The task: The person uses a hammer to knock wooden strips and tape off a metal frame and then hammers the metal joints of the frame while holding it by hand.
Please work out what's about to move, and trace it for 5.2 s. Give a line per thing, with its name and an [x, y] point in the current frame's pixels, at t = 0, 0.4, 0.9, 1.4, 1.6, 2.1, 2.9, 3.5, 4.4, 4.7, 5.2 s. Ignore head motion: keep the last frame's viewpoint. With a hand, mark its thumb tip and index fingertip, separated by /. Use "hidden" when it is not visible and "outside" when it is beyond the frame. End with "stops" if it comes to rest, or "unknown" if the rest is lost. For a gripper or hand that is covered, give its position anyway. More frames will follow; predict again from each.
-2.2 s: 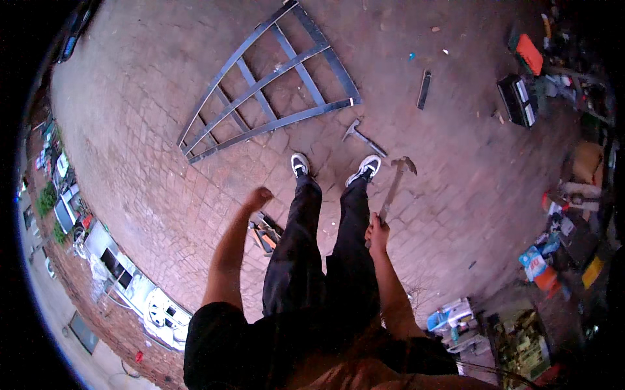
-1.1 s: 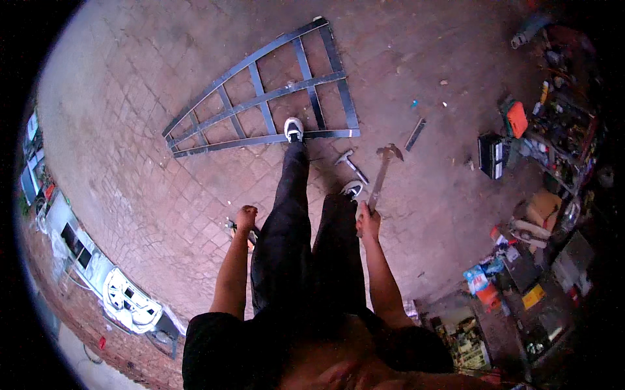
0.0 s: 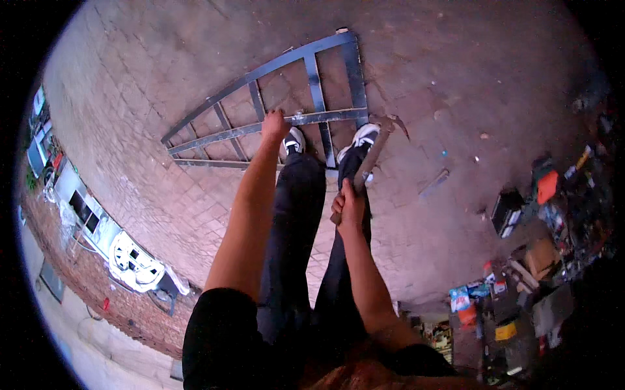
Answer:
claw hammer: [372, 158] [373, 133] [342, 138] [338, 99] [345, 84] [348, 76] [397, 139] [358, 123] [423, 246] [405, 240] [384, 252]
curved dark lattice frame: [273, 119] [290, 113] [289, 124] [295, 117] [297, 120] [292, 126] [296, 128] [283, 135] [268, 151] [269, 172] [263, 183]
left hand: [288, 123]/[282, 114] [284, 63]/[273, 53] [278, 67]/[274, 56] [277, 65]/[277, 59] [277, 64]/[277, 58] [272, 68]/[273, 65] [272, 70]/[268, 65] [261, 81]/[257, 73] [242, 140]/[234, 131] [240, 181]/[229, 177] [243, 203]/[234, 197]
right hand: [346, 180]/[346, 196] [347, 156]/[346, 170] [323, 160]/[319, 175] [330, 93]/[325, 105] [338, 83]/[338, 96] [336, 89]/[337, 102] [365, 133]/[360, 151] [333, 130]/[332, 144] [387, 242]/[380, 254] [377, 243]/[374, 254] [357, 263]/[358, 272]

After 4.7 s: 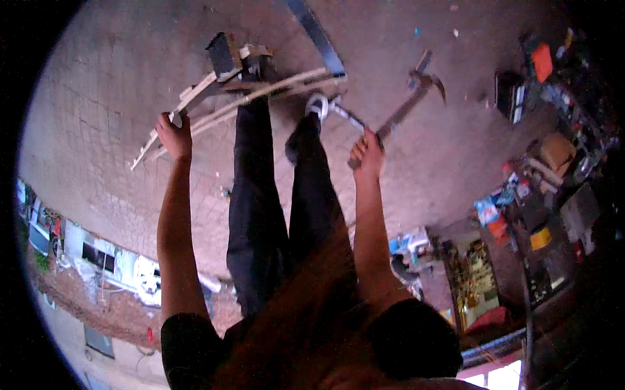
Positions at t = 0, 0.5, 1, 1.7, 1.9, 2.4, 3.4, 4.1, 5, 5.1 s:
claw hammer: [401, 113] [383, 144] [362, 153] [274, 187] [267, 186] [262, 168] [286, 130] [306, 159] [266, 101] [274, 104]
curved dark lattice frame: [225, 105] [226, 129] [213, 122] [192, 131] [194, 128] [204, 108] [214, 95] [210, 95] [204, 95] [202, 98]
left hand: [184, 115]/[171, 115] [196, 139]/[182, 135] [183, 117]/[175, 103] [170, 120]/[174, 107] [176, 125]/[175, 107] [169, 94]/[161, 85] [159, 81]/[155, 87] [161, 82]/[154, 85] [157, 84]/[149, 89] [156, 85]/[149, 89]
right hand: [367, 129]/[369, 144] [355, 167]/[359, 179] [337, 176]/[341, 187] [255, 205]/[259, 216] [248, 205]/[251, 214] [243, 188]/[247, 198] [277, 124]/[270, 131] [289, 146]/[281, 151] [254, 101]/[249, 103] [254, 103]/[251, 109]

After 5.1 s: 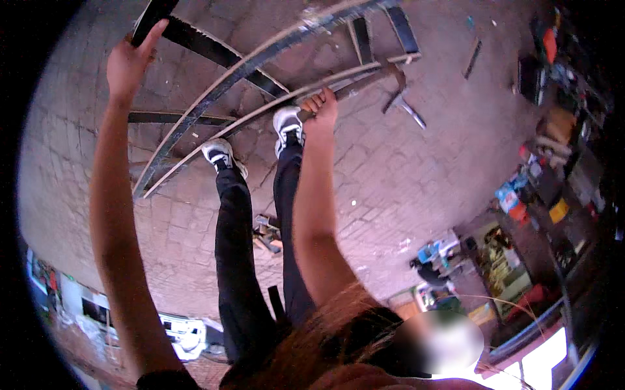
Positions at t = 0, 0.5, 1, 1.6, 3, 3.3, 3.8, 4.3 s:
claw hammer: [356, 86] [389, 142] [444, 150] [454, 164] [347, 65] [341, 80] [367, 145] [321, 37]
curved dark lattice frame: [236, 74] [245, 69] [241, 68] [238, 65] [227, 60] [225, 59] [220, 41] [227, 46]
left hand: [164, 31]/[146, 49] [164, 41]/[148, 57] [162, 33]/[148, 48] [161, 29]/[149, 47] [146, 30]/[136, 53] [147, 30]/[136, 51] [219, 156]/[211, 150] [259, 29]/[244, 13]
right hand: [322, 85]/[317, 94] [357, 148]/[356, 168] [407, 117]/[394, 121] [424, 142]/[405, 156] [325, 63]/[313, 67] [296, 99]/[296, 112] [317, 170]/[322, 194] [292, 82]/[306, 100]

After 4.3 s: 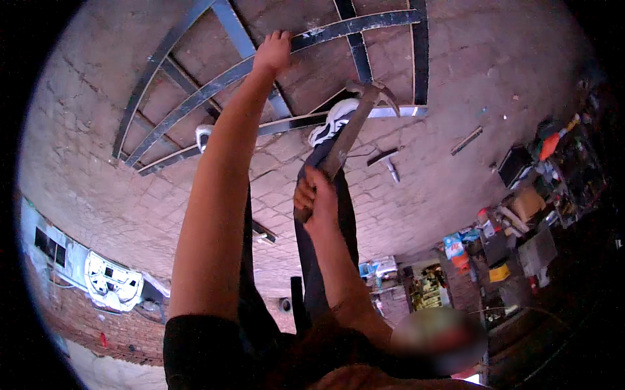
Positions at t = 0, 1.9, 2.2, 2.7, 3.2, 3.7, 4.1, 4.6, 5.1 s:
claw hammer: [349, 135] [391, 147] [422, 135] [395, 29] [398, 8] [338, 29] [349, 29] [471, 56] [362, 13]
curved dark lattice frame: [259, 66] [272, 54] [272, 54] [272, 54] [293, 52] [288, 57] [281, 56] [285, 53] [270, 57]
left hand: [295, 61]/[287, 36] [203, 165]/[197, 168] [234, 106]/[227, 109] outside outside outside outside outside outside
right hand: [311, 168]/[317, 188] [345, 188]/[352, 207] [374, 160]/[380, 187] [351, 51]/[361, 77] [364, 22]/[377, 51] [300, 51]/[310, 77] [297, 54]/[300, 79] [370, 21]/[354, 37] [292, 27]/[287, 46]

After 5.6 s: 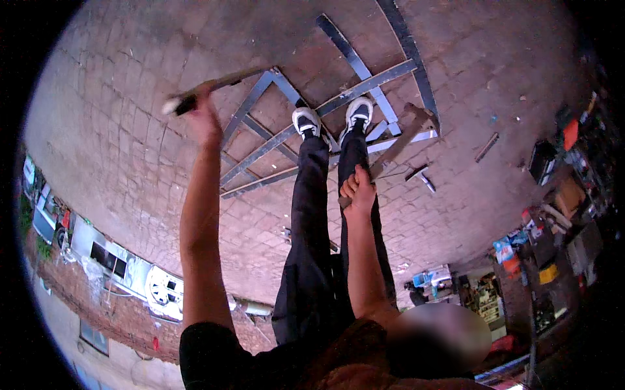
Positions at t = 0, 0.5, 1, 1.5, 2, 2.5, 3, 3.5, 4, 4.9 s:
claw hammer: [395, 149] [396, 164] [418, 167] [400, 156] [405, 170] [398, 150] [389, 142] [359, 117] [375, 117] [369, 121]
curved dark lattice frame: [303, 124] [303, 124] [303, 124] [303, 124] [303, 124] [334, 129] [336, 129] [334, 103] [341, 97] [346, 112]
curved dark strip: [217, 86] [290, 71] [270, 17] [279, 18] stops
left hand: [205, 94]/[200, 89] [219, 91]/[232, 83] [223, 27]/[239, 36] [336, 90]/[332, 89] [350, 98]/[345, 95] [400, 61]/[390, 56] [404, 64]/[393, 60] [404, 64]/[399, 59] [413, 72]/[400, 65] [411, 73]/[393, 67]
right hand: [359, 165]/[358, 179] [363, 193]/[366, 210] [387, 190]/[391, 206] [370, 175]/[371, 189] [375, 184]/[374, 200] [376, 165]/[376, 180] [362, 147]/[362, 158] [335, 122]/[333, 129] [349, 119]/[346, 122] [346, 123]/[343, 127]

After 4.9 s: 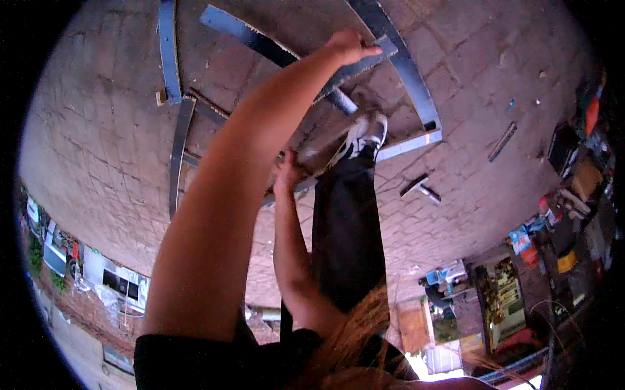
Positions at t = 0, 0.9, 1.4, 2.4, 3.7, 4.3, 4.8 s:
claw hammer: [330, 139] [326, 160] [338, 159] [340, 155] [325, 263] [257, 271] [260, 224]
curved dark lattice frame: [303, 127] [234, 126] [252, 137] [253, 138] [250, 166] stops
cross-shaped piece of dark strips: hidden hidden hidden hidden [170, 220] [135, 124] [187, 83]
left hand: [385, 55]/[358, 52] [377, 50]/[364, 46] [390, 61]/[363, 58] [377, 60]/[359, 59] [171, 236]/[167, 224] [151, 195]/[137, 187] [169, 126]/[144, 113]
right hand: [297, 149]/[293, 156] [293, 161]/[294, 164] [298, 155]/[296, 160] [295, 158]/[292, 165] [308, 272]/[316, 293] [254, 287]/[260, 302] [249, 253]/[260, 265]

